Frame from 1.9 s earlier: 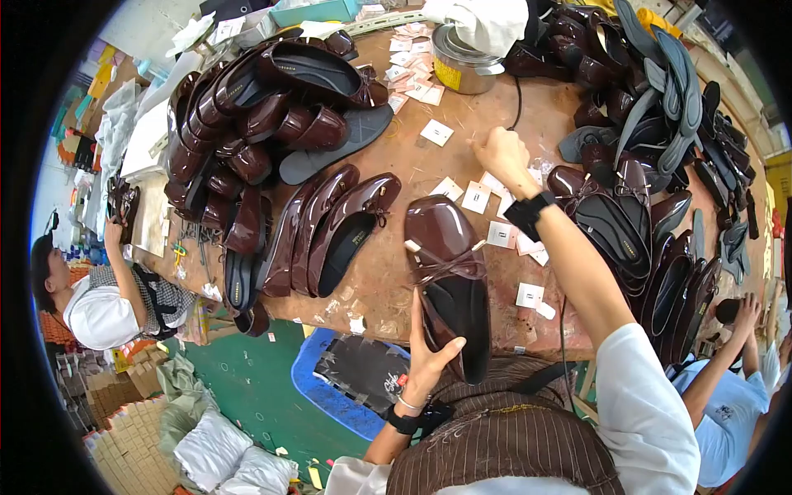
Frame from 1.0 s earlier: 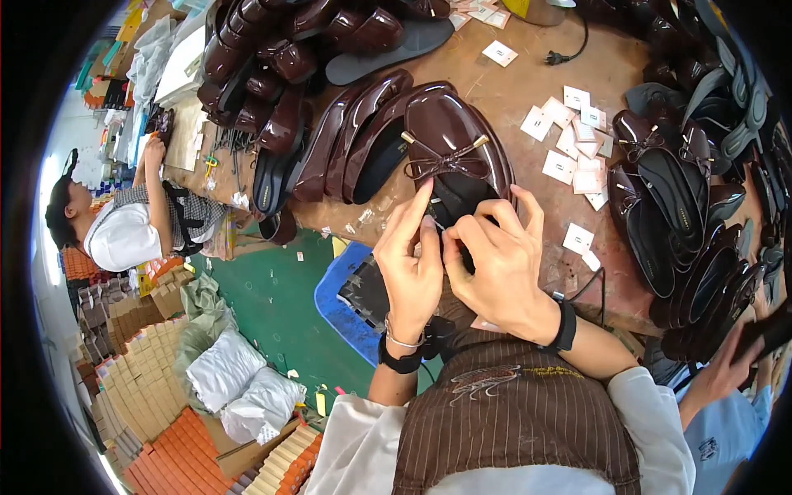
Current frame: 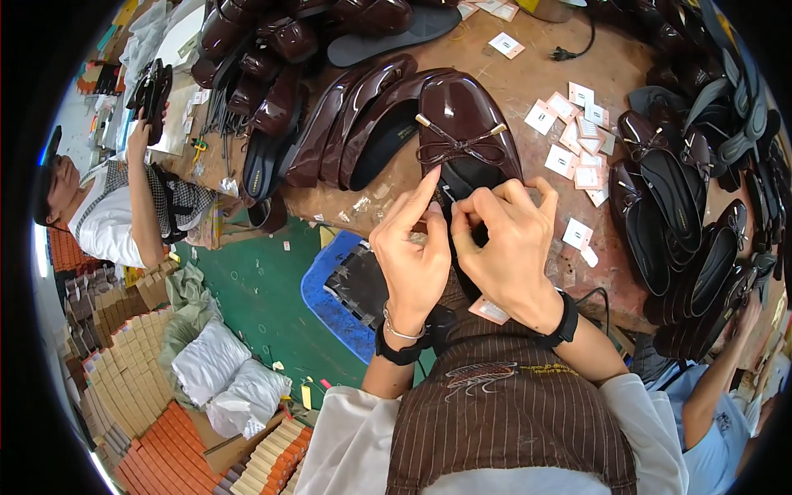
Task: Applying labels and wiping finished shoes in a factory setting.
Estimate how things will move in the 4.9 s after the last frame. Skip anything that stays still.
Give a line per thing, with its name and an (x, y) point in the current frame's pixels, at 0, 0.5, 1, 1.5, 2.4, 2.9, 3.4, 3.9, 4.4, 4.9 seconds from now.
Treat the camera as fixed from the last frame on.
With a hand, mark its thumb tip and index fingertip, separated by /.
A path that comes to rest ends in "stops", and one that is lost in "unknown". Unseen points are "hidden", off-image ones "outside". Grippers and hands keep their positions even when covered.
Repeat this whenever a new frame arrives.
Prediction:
burgundy patent shoe: (468, 176) (469, 173) (474, 171) (477, 177) (477, 177) (477, 177) (477, 177) (477, 177) (284, 92) (337, 114)
paper hang tag: (490, 311) (490, 309) (488, 297) hidden hidden (493, 225) (499, 226) (463, 212) (262, 114) (315, 118)
left hand: (432, 210)/(433, 166) (434, 207)/(433, 162) (434, 190)/(433, 179) (440, 184)/(441, 182) (442, 216)/(439, 188) (461, 210)/(454, 179) (467, 210)/(461, 176) (445, 206)/(381, 162) (280, 119)/(278, 109) (447, 215)/(454, 180)
right hand: (462, 212)/(470, 217) (461, 209)/(470, 216) (465, 195)/(467, 194) (501, 274)/(487, 257) (461, 227)/(477, 213) (472, 214)/(484, 200) (476, 212)/(485, 197) (524, 145)/(526, 125) (493, 83)/(493, 83) (486, 214)/(494, 209)

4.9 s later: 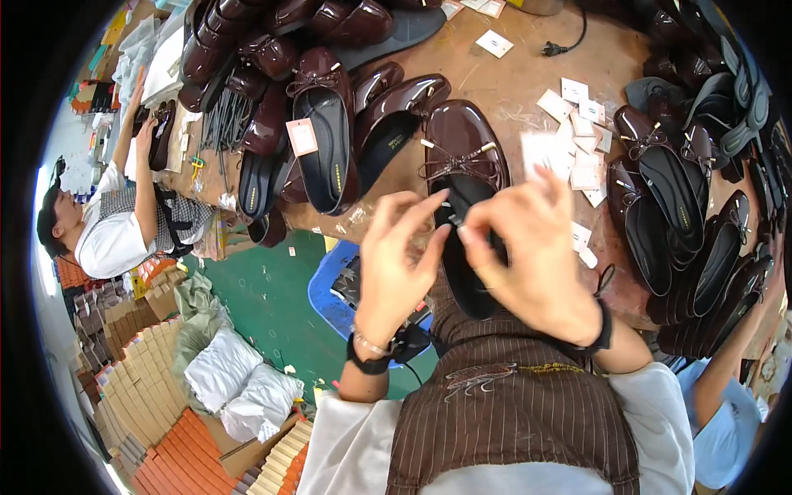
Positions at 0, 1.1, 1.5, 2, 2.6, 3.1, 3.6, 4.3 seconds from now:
burgundy patent shoe: (468, 192) (470, 191) (473, 193) (473, 193) (473, 193) (473, 193) (473, 193) (469, 208)
paper hang tag: (541, 153) hidden hidden hidden (433, 254) (448, 218) (458, 230) (457, 211)
left hand: (439, 227)/(444, 192) (433, 203)/(434, 183) (436, 200)/(430, 196) (412, 198)/(418, 199) (393, 197)/(405, 195) (434, 205)/(432, 178) (433, 212)/(419, 183) (454, 240)/(438, 242)
right hand: (474, 228)/(481, 224) (461, 207)/(469, 210) (475, 250)/(479, 245) (441, 239)/(442, 209) (446, 249)/(424, 237) (455, 205)/(450, 194) (447, 212)/(451, 202) (552, 134)/(555, 131)

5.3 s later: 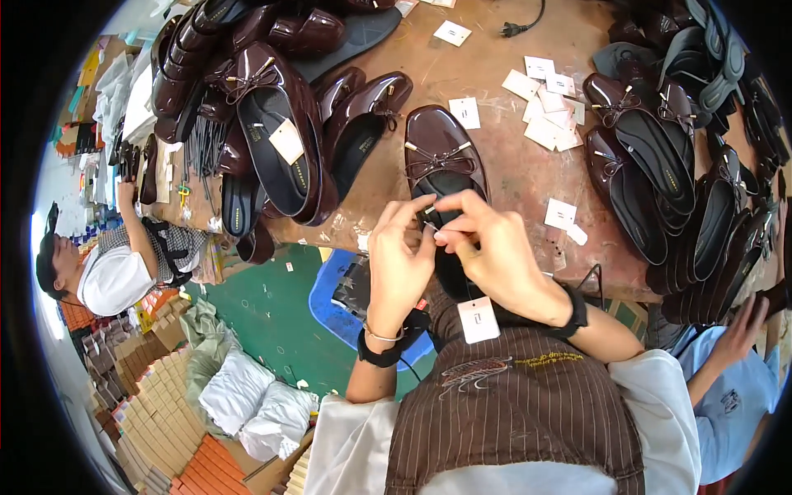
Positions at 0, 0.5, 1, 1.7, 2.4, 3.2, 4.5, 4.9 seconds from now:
paper hang tag: (478, 319) (476, 310) (476, 309) (476, 309) (470, 282) (460, 244) (451, 229) (450, 231)
left hand: (428, 227)/(432, 199) (423, 228)/(428, 190) (425, 225)/(427, 187) (425, 224)/(427, 188) (426, 210)/(424, 205) (413, 201)/(416, 197) (426, 218)/(411, 193) (426, 215)/(407, 208)
right hand: (449, 226)/(442, 209) (451, 222)/(458, 221) (449, 221)/(458, 224) (451, 219)/(458, 221) (452, 237)/(451, 223) (457, 226)/(455, 221) (434, 221)/(448, 210) (434, 224)/(446, 212)

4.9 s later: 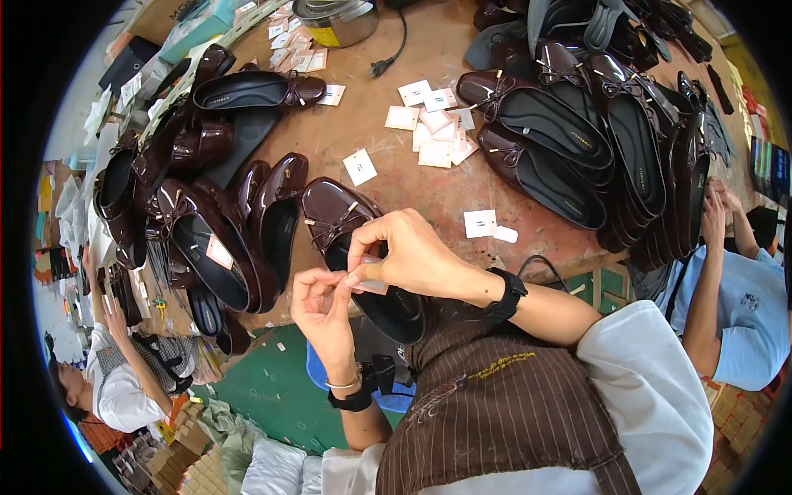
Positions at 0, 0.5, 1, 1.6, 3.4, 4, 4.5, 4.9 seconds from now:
burgundy patent shoe: (359, 254) (359, 254) (206, 250) (150, 229) stops
paper hang tag: (370, 282) (376, 289) (232, 271) hidden hidden hidden hidden hidden
paper hang tag: (480, 224) (480, 224) (480, 224) (485, 225) hidden hidden (379, 285) (382, 276)
left hand: (348, 275)/(331, 274) (337, 277)/(305, 275) (223, 290)/(218, 280) (265, 282)/(245, 271) (365, 278)/(358, 259) (353, 269)/(348, 273) (357, 281)/(356, 266) (367, 280)/(350, 257)
right hand: (356, 280)/(363, 267) (405, 244)/(408, 234) (481, 194)/(490, 197) (468, 175)/(475, 175) (376, 264)/(379, 262) (391, 278)/(397, 271) (376, 274)/(376, 268) (375, 275)/(376, 271)

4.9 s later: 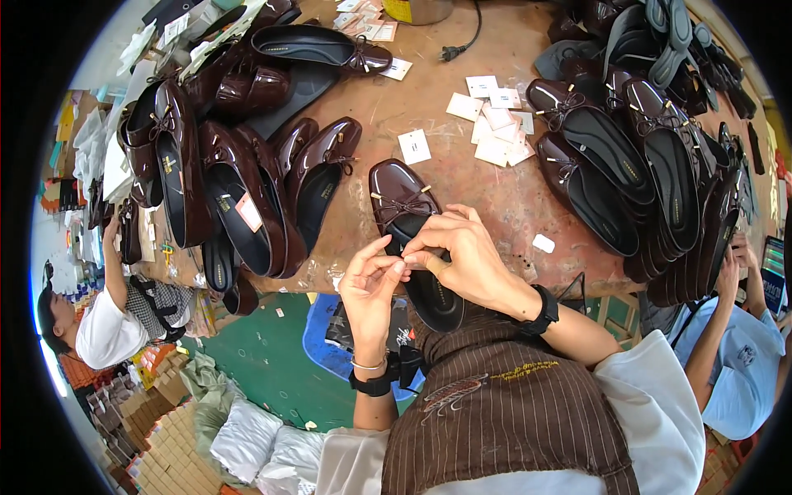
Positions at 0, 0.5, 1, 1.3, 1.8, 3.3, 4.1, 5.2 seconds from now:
burgundy patent shoe: (412, 235) (412, 235) (418, 237) (127, 152) (147, 129) stops
paper hang tag: (424, 261) (428, 251) (432, 241) (114, 137) hidden hidden hidden hidden
paper hang tag: hidden hidden hidden hidden hidden hidden (405, 265) (434, 268)
left hand: (402, 262)/(388, 235) (402, 261)/(384, 233) (394, 267)/(382, 282) (120, 180)/(122, 180) (298, 234)/(291, 226) (382, 251)/(383, 254) (386, 253)/(383, 240) (395, 256)/(363, 237)
right hand: (412, 258)/(413, 255) (410, 262)/(414, 259) (513, 175)/(499, 170) (501, 173)/(499, 168) (475, 170)/(482, 161) (448, 268)/(433, 265) (409, 251)/(407, 243) (430, 259)/(424, 235)

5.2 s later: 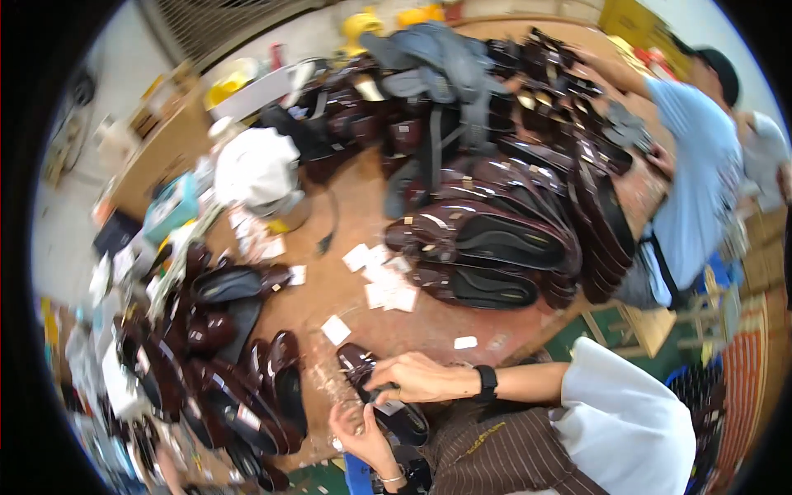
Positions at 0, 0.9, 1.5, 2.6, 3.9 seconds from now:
burgundy patent shoe: (381, 394) (134, 372) (139, 377) stops
stack of nested burgundy shoes: (604, 225) (611, 220) (231, 369) (334, 402) (344, 376)
white cloth: (256, 168) (256, 168) (256, 168) (341, 351) (361, 327)
left hand: (367, 409)/(338, 405) (122, 389)/(128, 388) (349, 391)/(309, 373) (395, 404)/(309, 413) (410, 383)/(329, 383)
right hand: (382, 402)/(371, 387) (611, 260)/(646, 246) (395, 396)/(356, 361) (349, 378)/(323, 366) (388, 348)/(368, 339)

